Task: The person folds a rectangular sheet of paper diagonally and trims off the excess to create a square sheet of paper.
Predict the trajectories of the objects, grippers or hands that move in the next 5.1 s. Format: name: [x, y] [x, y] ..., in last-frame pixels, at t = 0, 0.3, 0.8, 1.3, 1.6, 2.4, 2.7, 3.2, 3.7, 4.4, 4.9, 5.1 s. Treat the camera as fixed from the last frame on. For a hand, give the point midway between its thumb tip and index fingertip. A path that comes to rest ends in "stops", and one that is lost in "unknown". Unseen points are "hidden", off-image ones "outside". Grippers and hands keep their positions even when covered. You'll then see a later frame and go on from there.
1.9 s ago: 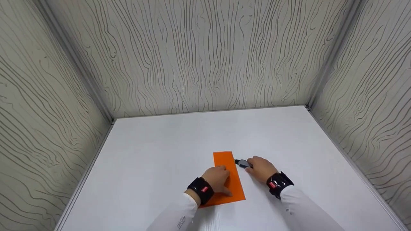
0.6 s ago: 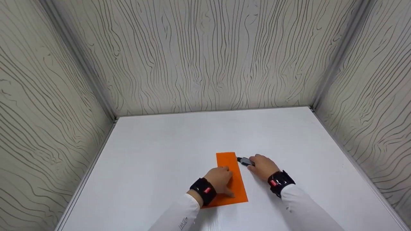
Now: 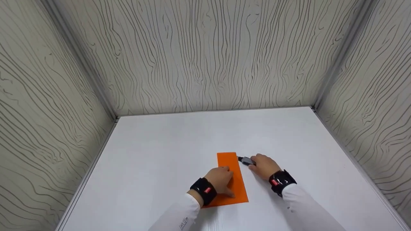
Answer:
black and gray utility knife: [252, 163] [252, 163] [252, 162] [250, 162] [250, 162] [250, 159] [258, 157] [295, 163] [299, 166] [303, 174] stops
left hand: [238, 192] [238, 192] [238, 192] [237, 193] [237, 193] [237, 192] [237, 193] [236, 194] [236, 194] [234, 189] [224, 197] [224, 197]
right hand: [255, 171] [255, 172] [254, 170] [253, 170] [253, 170] [254, 168] [263, 166] [299, 173] [303, 177] [265, 170] [234, 191] [229, 193]

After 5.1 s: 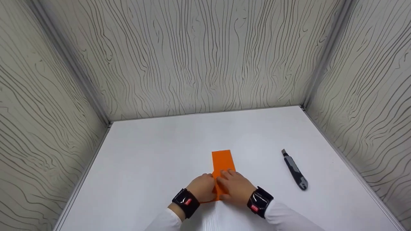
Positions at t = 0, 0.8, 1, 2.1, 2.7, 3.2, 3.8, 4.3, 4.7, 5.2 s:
orange square paper sheet: [214, 194] [214, 175] [214, 175] [214, 175] [214, 175] [215, 176] [219, 177] [219, 177] [218, 173] [215, 172]
orange paper strip: [225, 172] [224, 166] [224, 166] [223, 165] [223, 165] [226, 166] [231, 165] [231, 161] [238, 159] [247, 164]
left hand: [220, 196] [220, 188] [221, 188] [221, 191] [221, 190] [221, 191] [220, 197] [221, 195] [212, 196] [207, 189]
right hand: [224, 193] [222, 189] [223, 187] [224, 181] [224, 182] [226, 184] [234, 180] [234, 172] [243, 171] [253, 177]

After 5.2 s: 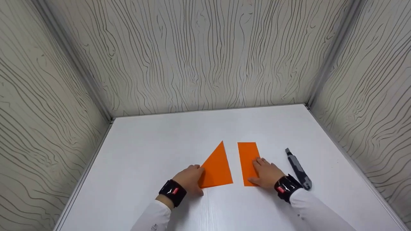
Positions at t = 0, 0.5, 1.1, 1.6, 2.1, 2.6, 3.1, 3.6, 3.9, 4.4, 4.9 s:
orange square paper sheet: [218, 170] [218, 170] [219, 168] [218, 163] [219, 162] [224, 166] [225, 166] [229, 166] [231, 162] stops
left hand: [209, 187] [204, 186] [205, 185] [207, 183] [210, 184] [215, 188] [218, 188] [213, 183] [210, 180] [210, 176] [215, 176]
right hand: [256, 175] [261, 179] [242, 181] [238, 177] [238, 177] [242, 175] [239, 172] [238, 172] [239, 168] [242, 164] [244, 167]

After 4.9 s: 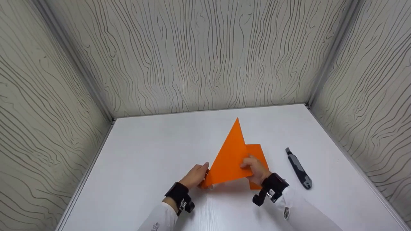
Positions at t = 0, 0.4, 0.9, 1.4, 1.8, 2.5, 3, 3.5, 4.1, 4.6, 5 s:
orange square paper sheet: [229, 160] [229, 160] [227, 164] [223, 168] [217, 171] stops
left hand: [216, 176] [222, 177] [212, 170] [206, 172] [200, 171] [209, 179] [212, 178] [219, 178] [220, 179] [218, 185] [208, 196]
right hand: [244, 166] [244, 168] [250, 175] [246, 185] [244, 188] [244, 186] [242, 183] [231, 179] [225, 178] [228, 172] [231, 165]

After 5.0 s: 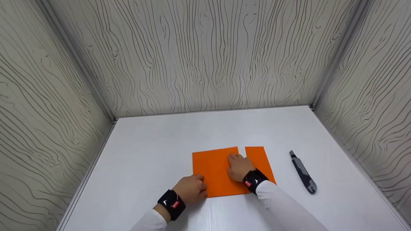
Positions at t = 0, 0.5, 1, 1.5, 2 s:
left hand: [210, 198] [204, 209] [200, 214] [200, 210] unknown
right hand: [233, 168] [235, 164] [236, 164] [240, 161] unknown

